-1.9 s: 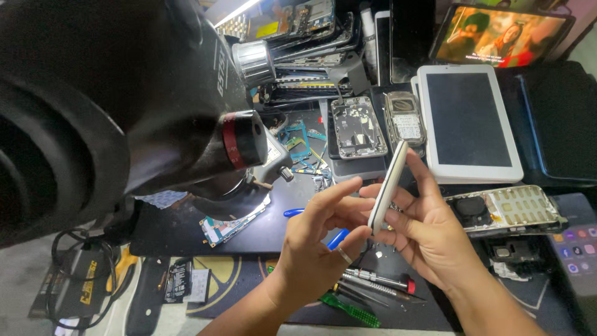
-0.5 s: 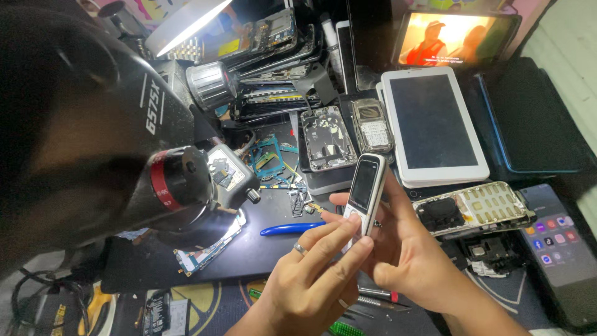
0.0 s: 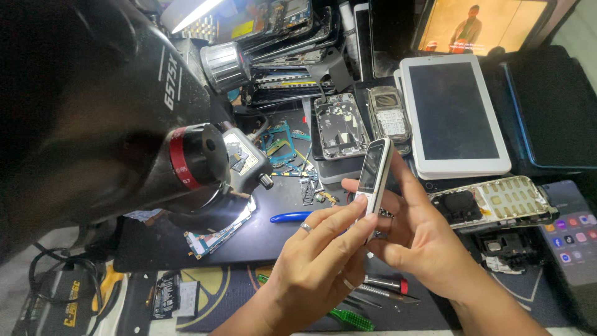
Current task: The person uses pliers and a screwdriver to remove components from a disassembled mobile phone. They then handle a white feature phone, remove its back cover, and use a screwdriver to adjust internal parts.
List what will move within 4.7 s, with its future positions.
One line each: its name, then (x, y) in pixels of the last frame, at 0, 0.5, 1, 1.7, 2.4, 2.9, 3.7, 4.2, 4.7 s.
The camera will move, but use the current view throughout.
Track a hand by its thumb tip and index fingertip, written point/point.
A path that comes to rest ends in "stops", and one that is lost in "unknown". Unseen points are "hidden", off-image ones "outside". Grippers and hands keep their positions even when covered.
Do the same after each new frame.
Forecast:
white feature phone: (371, 187) (374, 189) (377, 192) (375, 184) (377, 186) (384, 192) (384, 184) (377, 191) (384, 190)
white phone back cover: (381, 189) (387, 191) (390, 193) (383, 186) (386, 189) (398, 193) (396, 185) (388, 192) (395, 192)
left hand: (359, 245)/(367, 215) (357, 256)/(372, 224) (369, 266)/(373, 235) (356, 237)/(362, 207) (359, 238)/(368, 212) (375, 257)/(380, 224) (368, 247)/(376, 218) (357, 251)/(371, 223) (366, 249)/(373, 221)
right hand: (378, 248)/(388, 150) (375, 260)/(400, 147) (366, 250)/(407, 155) (373, 239)/(396, 148) (377, 252)/(395, 153) (372, 247)/(404, 161) (380, 251)/(409, 150) (372, 256)/(397, 158) (375, 262)/(405, 158)

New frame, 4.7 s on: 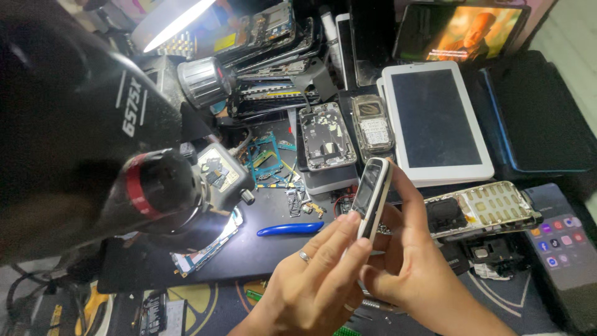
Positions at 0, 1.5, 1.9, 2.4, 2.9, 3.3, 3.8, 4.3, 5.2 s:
white feature phone: (369, 203) (327, 196) (336, 203) (342, 204) (354, 211) (365, 211) (374, 210) (379, 227) (353, 247)
white phone back cover: (381, 204) (519, 179) (473, 206) (473, 198) (491, 202) stops
left hand: (352, 264)/(357, 238) (297, 228)/(287, 206) (304, 230)/(300, 210) (315, 235)/(309, 210) (324, 243)/(325, 207) (341, 261)/(337, 199) (350, 264)/(346, 209) (362, 289)/(350, 238) (318, 232)/(317, 227)
right hand: (362, 277)/(390, 169) (543, 166)/(553, 147) (484, 191)/(485, 179) (477, 182)/(485, 171) (421, 220)/(430, 168) (398, 222)/(396, 175) (403, 220)/(407, 165) (393, 231)/(404, 167) (359, 240)/(356, 201)

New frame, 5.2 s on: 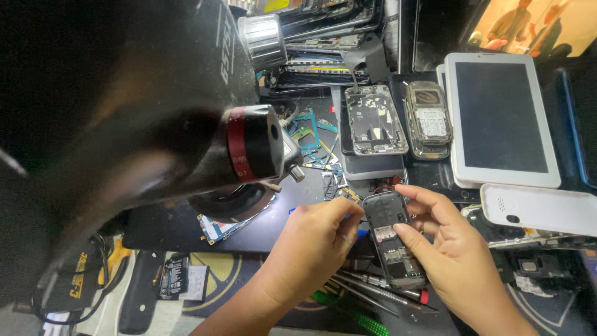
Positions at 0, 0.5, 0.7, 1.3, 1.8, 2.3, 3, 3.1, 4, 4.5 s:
white feature phone: (395, 239) (394, 238) (407, 237) (529, 221) (506, 220) (420, 222) (414, 229) (409, 232) (378, 257) (377, 256)
red-capped precision screwdriver: (392, 287) (392, 287) (392, 287) (392, 287) (392, 287) (404, 294) (352, 213) (332, 203) (368, 208) (364, 206)
left hand: (360, 219)/(359, 214) (360, 223)/(359, 216) (355, 224)/(348, 219) (334, 268)/(329, 249) (335, 230)/(322, 218) (389, 304)/(379, 293) (356, 235)/(345, 201) (344, 227)/(320, 188) (369, 218)/(367, 187) (358, 219)/(362, 188)
right hand: (399, 233)/(398, 192) (395, 239)/(395, 199) (416, 227)/(416, 185) (570, 200)/(522, 195) (521, 210)/(505, 171) (397, 246)/(431, 189) (393, 255)/(418, 193) (389, 256)/(410, 194) (371, 281)/(386, 240) (371, 281)/(379, 235)

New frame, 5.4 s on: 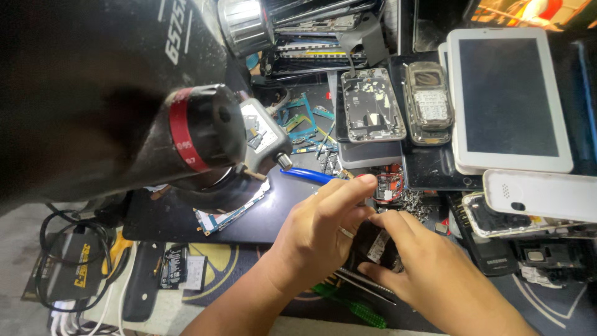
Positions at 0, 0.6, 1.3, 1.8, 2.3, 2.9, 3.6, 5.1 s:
white feature phone: (376, 247) (379, 248) (383, 250) (386, 251) (385, 250) (388, 250) (387, 250) (383, 248)
red-capped precision screwdriver: (365, 200) (365, 201) (364, 199) (367, 200) (372, 202) (376, 207) (372, 206) (357, 194)
left hand: (368, 207)/(366, 180) (364, 209)/(357, 187) (369, 214)/(358, 179) (368, 215)/(361, 174) (367, 222)/(365, 180) (367, 220)/(373, 188) (360, 211)/(364, 184) (363, 207)/(342, 176)

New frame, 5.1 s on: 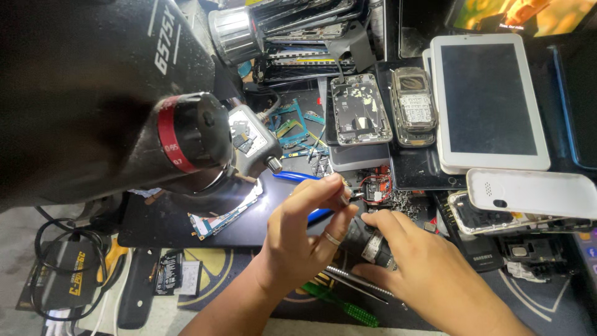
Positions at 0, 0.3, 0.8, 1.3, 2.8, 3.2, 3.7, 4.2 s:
white feature phone: (371, 247) (371, 231) (374, 248) (383, 263) (368, 232) (373, 232) stops
red-capped precision screwdriver: (344, 195) (337, 205) (348, 211) (345, 216) (339, 197) (343, 198) (339, 199) (337, 193)
left hand: (352, 208)/(330, 178) (350, 220)/(316, 183) (358, 230)/(330, 195) (355, 228)/(328, 204) (343, 210)/(332, 177) (347, 209)/(340, 180) (347, 208)/(337, 175) (339, 209)/(330, 185)
right hand: (358, 269)/(370, 216) (363, 245)/(371, 208) (370, 240)/(371, 225) (395, 212)/(401, 201) (354, 248)/(378, 203) stops

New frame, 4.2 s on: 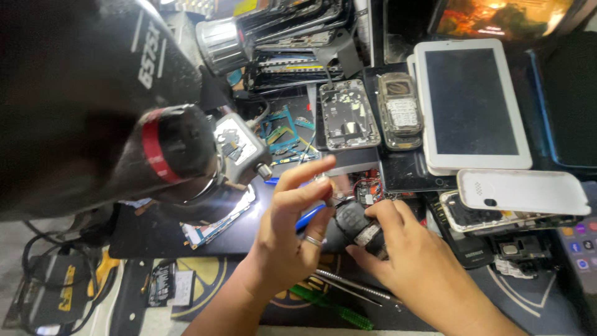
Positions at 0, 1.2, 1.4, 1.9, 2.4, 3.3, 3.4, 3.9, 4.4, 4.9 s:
white feature phone: (365, 231) (367, 235) (368, 234) (369, 234) (368, 234) (423, 216) (452, 204) (430, 215) (422, 208) (388, 230)
red-capped precision screwdriver: (329, 196) (330, 199) (333, 198) (337, 200) (336, 200) (305, 205) (314, 201) (357, 206) (323, 206) (315, 236)
left hand: (332, 211)/(321, 188) (336, 211)/(325, 188) (330, 212)/(325, 186) (334, 213)/(330, 185) (336, 214)/(332, 185) (322, 213)/(266, 205) (333, 209)/(281, 196) (366, 213)/(333, 202) (339, 215)/(288, 205) (333, 240)/(280, 228)
right hand: (349, 249)/(371, 209) (351, 250)/(374, 211) (353, 249)/(373, 207) (353, 250)/(373, 208) (353, 249)/(374, 209) (405, 215)/(420, 180) (437, 196)/(437, 180) (405, 203)/(416, 180) (403, 199)/(414, 178) (394, 214)/(379, 196)

